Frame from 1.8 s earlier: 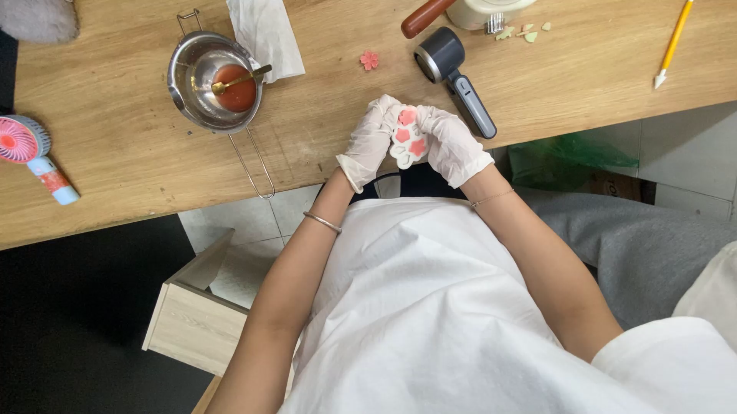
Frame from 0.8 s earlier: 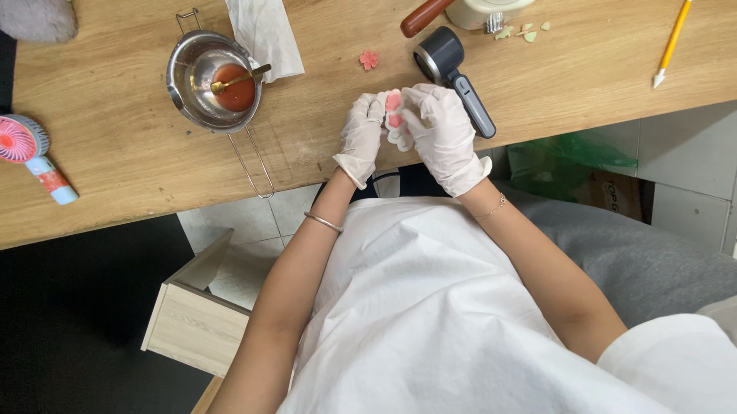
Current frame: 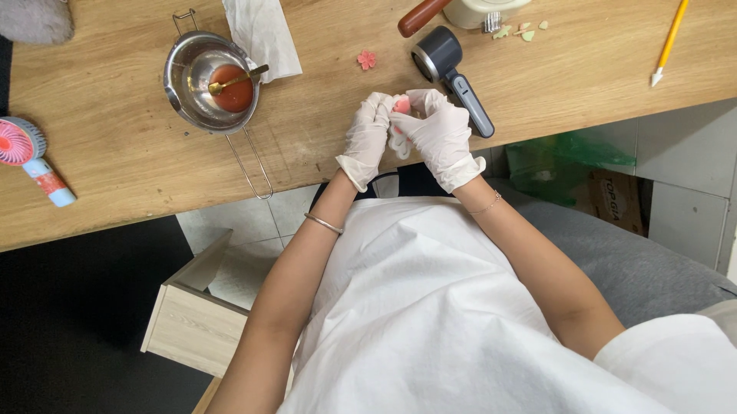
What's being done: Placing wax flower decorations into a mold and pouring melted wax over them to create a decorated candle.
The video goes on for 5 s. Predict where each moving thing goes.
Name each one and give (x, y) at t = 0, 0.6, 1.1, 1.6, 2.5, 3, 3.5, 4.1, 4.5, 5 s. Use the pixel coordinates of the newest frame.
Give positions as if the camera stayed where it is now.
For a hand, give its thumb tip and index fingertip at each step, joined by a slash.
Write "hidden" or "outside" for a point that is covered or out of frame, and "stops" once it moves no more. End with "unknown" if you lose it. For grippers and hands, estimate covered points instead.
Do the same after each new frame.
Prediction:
white silicone flower mold: (398, 130) (400, 133) (402, 134) (402, 133) (358, 117) (337, 122) (341, 121) (344, 117) (357, 107) (375, 108)
pink wax flower: (402, 105) (404, 105) (408, 105) (408, 103) (408, 89) (379, 85) (370, 84) stops
pink wax flower: hidden hidden hidden hidden (369, 126) (347, 129) (353, 127) (355, 125) (368, 110) (384, 106)
small pink wax flower: hidden hidden hidden hidden (350, 117) (329, 123) (334, 122) (337, 119) (346, 109) (366, 118)
left hand: (389, 99)/(396, 105) (391, 99)/(399, 105) (394, 100)/(399, 104) (394, 98)/(397, 103) (334, 94)/(345, 96) (308, 101)/(320, 104) (315, 101)/(326, 103) (319, 97)/(329, 99) (325, 94)/(333, 90) (368, 100)/(365, 96)
right hand: (394, 115)/(404, 101) (396, 107)/(403, 101) (398, 108)/(405, 103) (397, 105)/(405, 100) (421, 90)/(398, 84) (388, 81)/(373, 78) (379, 84)/(376, 71) (403, 80)/(385, 68) (399, 84)/(384, 87) (397, 85)/(384, 92)

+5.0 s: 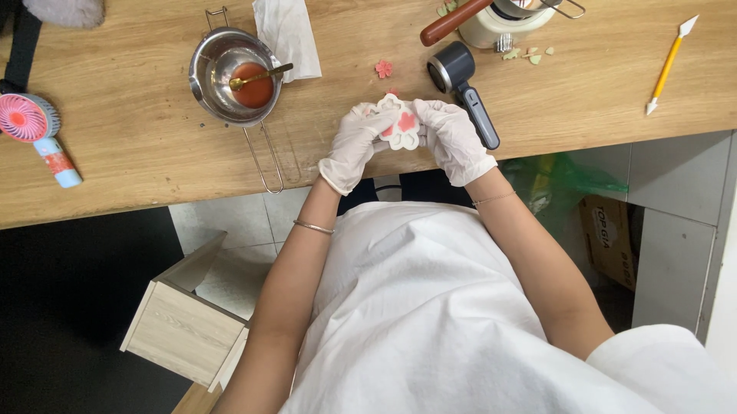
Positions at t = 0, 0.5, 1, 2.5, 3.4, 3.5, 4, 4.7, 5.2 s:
white silicone flower mold: (396, 122) (393, 116) (390, 112) (380, 107) stops
pink wax flower: (405, 121) (402, 113) (399, 107) (387, 100) (390, 99) (390, 100) (390, 103) (399, 103) (398, 103)
small pink wax flower: (387, 130) (385, 127) (382, 122) (377, 119) (378, 118) (378, 119) (377, 122) (384, 122) (384, 121)
left hand: (391, 114)/(387, 110) (389, 107)/(386, 101) (383, 107)/(378, 98) (372, 101)/(366, 94) (372, 101)/(371, 94) (373, 101)/(370, 94) (372, 106)/(371, 97) (383, 102)/(383, 98) (383, 98)/(382, 98)
right hand: (420, 102)/(407, 107) (415, 103)/(410, 110) (415, 97)/(407, 103) (392, 119)/(403, 88) (389, 117)/(401, 105) (389, 117)/(402, 104) (388, 120)/(403, 109) (390, 110)/(397, 106) (390, 110)/(396, 108)

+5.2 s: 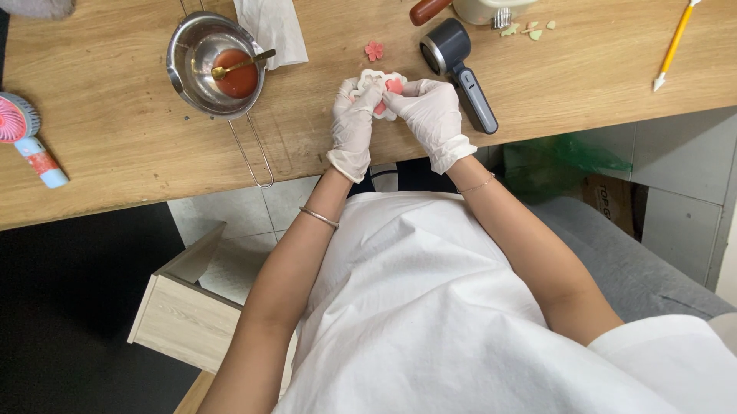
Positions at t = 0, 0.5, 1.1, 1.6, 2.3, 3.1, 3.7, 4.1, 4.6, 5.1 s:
pink wax flower: (394, 86) (394, 82) (389, 82) (387, 86) (385, 91) stops
left hand: (377, 81)/(377, 81) (379, 76)/(377, 78) (367, 67)/(369, 85) (365, 91)/(360, 96) (370, 80)/(377, 89) (360, 77)/(367, 84) (369, 78)/(369, 86) stops
right hand: (385, 95)/(392, 91) (387, 87)/(393, 86) (380, 94)/(387, 85) (363, 121)/(370, 104) (255, 186)/(260, 175) (221, 115)/(229, 119) (374, 104)/(384, 90) (374, 105)/(391, 95) stops

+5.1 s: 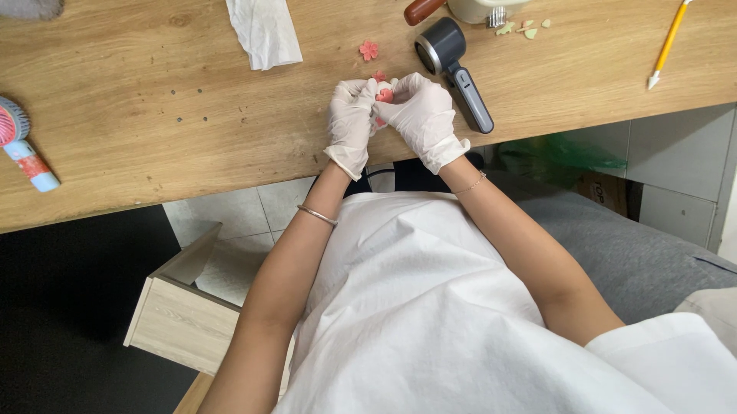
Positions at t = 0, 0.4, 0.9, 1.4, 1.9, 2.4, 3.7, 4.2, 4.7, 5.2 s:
white silicone flower mold: (380, 102) (379, 105) (375, 105) (355, 117) (358, 113) (357, 111) (359, 120) (368, 120) (383, 106) (386, 103)
pink wax flower: (385, 95) (384, 99) (387, 93) (398, 101) (383, 105) (384, 103) (394, 111) stops
small pink wax flower: (380, 121) (378, 119) (375, 117) (354, 130) (355, 127) hidden (360, 128) (376, 126) (392, 107) (395, 104)
left hand: (371, 81)/(371, 89) (371, 82)/(370, 88) (362, 79)/(362, 89) (340, 96)/(340, 105) (350, 104)/(341, 99) (354, 116)/(341, 97) (355, 117)/(342, 108) (360, 114)/(347, 107) (378, 101)/(379, 96) (379, 101)/(383, 86)
right hand: (375, 107)/(395, 97) (375, 107)/(395, 99) (379, 104)/(396, 98) (409, 95)/(401, 99) (402, 104)/(401, 100) (382, 112)/(392, 100) (414, 117)/(416, 108) (403, 117)/(403, 114) (407, 98)/(399, 104) (407, 95)/(396, 102)

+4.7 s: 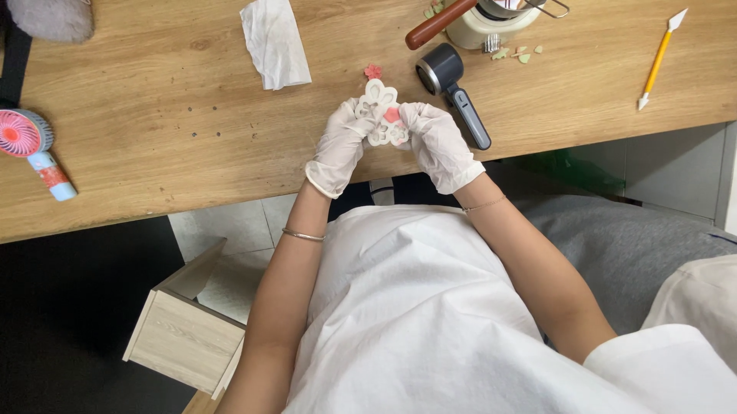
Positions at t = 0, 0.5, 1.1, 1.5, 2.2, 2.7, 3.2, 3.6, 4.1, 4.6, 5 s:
white silicone flower mold: (383, 114) (386, 111) (377, 96) (375, 94) (377, 95) (376, 109) (370, 118) (374, 120) (377, 125) (383, 124) (403, 126)
small pink wax flower: (391, 115) (395, 112) (386, 91) (387, 94) (393, 93) (387, 101) (376, 110) (380, 110) (384, 114) (392, 115) (415, 119)
left hand: (378, 110)/(379, 104) (379, 110)/(383, 96) (373, 90)/(365, 88) (376, 86)/(367, 90) (376, 88)/(371, 90) (376, 93)/(369, 86) (367, 88)/(367, 91) (369, 89)/(370, 96) (377, 91)/(376, 97) (387, 92)/(382, 99) (416, 96)/(409, 103)
right hand: (406, 107)/(399, 113) (406, 104)/(395, 110) (406, 90)/(413, 76) (382, 106)/(395, 76) (384, 105)/(385, 88) (381, 114)/(391, 88) (374, 127)/(382, 99) (376, 126)/(386, 102) (380, 127)/(385, 99) (388, 127)/(394, 102) (411, 130)/(416, 108)

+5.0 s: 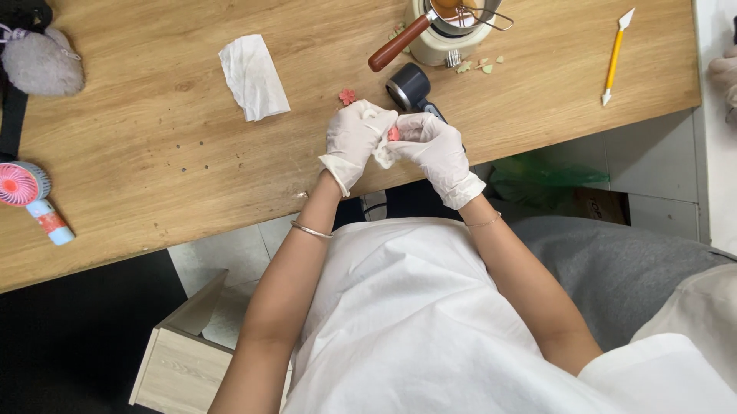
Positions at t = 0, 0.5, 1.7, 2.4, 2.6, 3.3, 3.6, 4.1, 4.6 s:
white silicone flower mold: (382, 143) (363, 131) (396, 129) (713, 125) (680, 116) (551, 110) (470, 136) stops
small pink wax flower: (393, 135) (403, 137) hidden (381, 158) stops
steel melting pot with wire handle: hidden hidden hidden hidden hidden (649, 3) (649, 3) (649, 3) (558, 40)
small saucepan with wooden handle: (461, 8) (461, 8) (461, 8) (461, 8) (461, 8) (461, 8) (461, 8) (433, 12) outside
left hand: (392, 113)/(387, 121) (357, 100)/(354, 109) (378, 108)/(393, 106) (321, 168)/(325, 167) (323, 162)/(329, 162) (385, 156)/(393, 158) (425, 134)/(422, 117) (390, 63)/(361, 58) (391, 58)/(382, 86)
right hand: (390, 146)/(393, 124) (412, 126)/(400, 129) (436, 134)/(424, 127) (694, 145)/(692, 133) (671, 140)/(671, 128) (565, 128)/(553, 118) (512, 138)/(507, 134) (568, 85)/(591, 64) (546, 106)/(562, 100)

